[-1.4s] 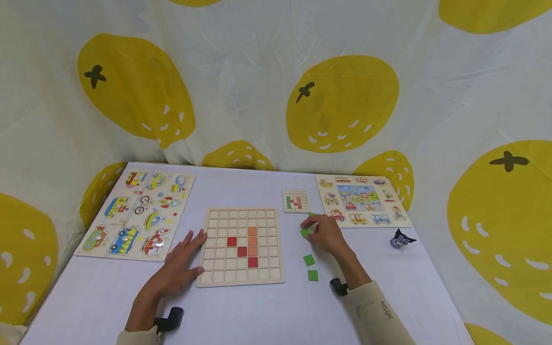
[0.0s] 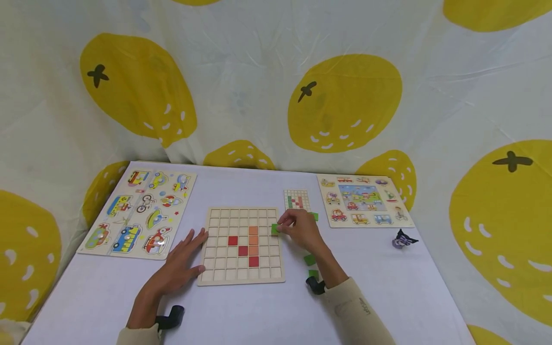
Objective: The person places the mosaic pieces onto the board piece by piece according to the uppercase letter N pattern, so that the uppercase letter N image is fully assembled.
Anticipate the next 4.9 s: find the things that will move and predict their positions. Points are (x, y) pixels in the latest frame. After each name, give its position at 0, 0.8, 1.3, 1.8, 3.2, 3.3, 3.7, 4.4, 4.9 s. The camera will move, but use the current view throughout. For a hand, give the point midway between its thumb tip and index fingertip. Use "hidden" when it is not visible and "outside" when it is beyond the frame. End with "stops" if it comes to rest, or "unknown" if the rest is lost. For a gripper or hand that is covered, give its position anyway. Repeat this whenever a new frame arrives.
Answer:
green square mosaic tile: (275, 230) (242, 230) (231, 230) (225, 230) stops
right hand: (284, 227) (249, 228) (237, 228) (231, 228) (250, 219) (256, 218) (278, 215) (311, 216) (320, 217)

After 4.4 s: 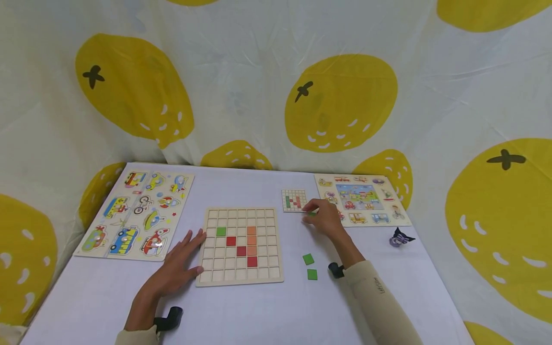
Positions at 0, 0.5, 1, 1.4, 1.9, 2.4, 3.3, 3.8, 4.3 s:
green square mosaic tile: (310, 215) (312, 215) (312, 216) (311, 218) (293, 221) (272, 225) (231, 236) (220, 240) (220, 242)
right hand: (309, 215) (317, 217) (317, 218) (317, 219) (300, 219) (280, 225) (238, 236) (228, 239) (226, 241)

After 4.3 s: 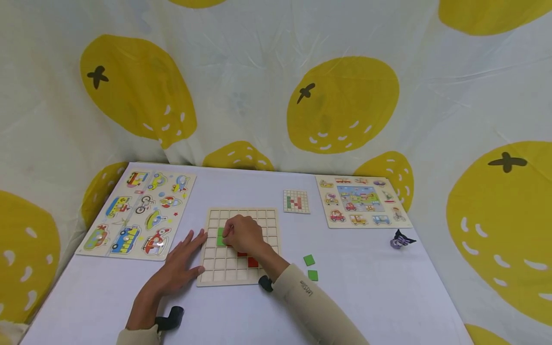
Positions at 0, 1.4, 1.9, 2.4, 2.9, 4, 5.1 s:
green square mosaic tile: (309, 260) (309, 260) (309, 260) (309, 260) (307, 259) (282, 257) (224, 252)
right hand: (228, 241) (267, 243) (291, 250) (312, 256) (312, 259) (289, 255) (232, 253)

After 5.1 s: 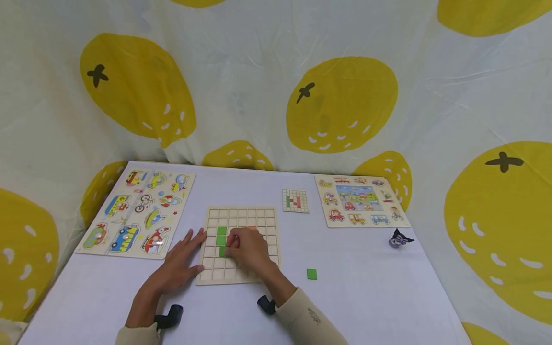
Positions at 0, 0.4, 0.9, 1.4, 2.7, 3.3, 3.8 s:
green square mosaic tile: (311, 274) (311, 274) (311, 274) hidden (305, 271) (278, 262) (249, 257)
right hand: (231, 251) (227, 250) (236, 251) (271, 256) (310, 274) (286, 262) (257, 256)

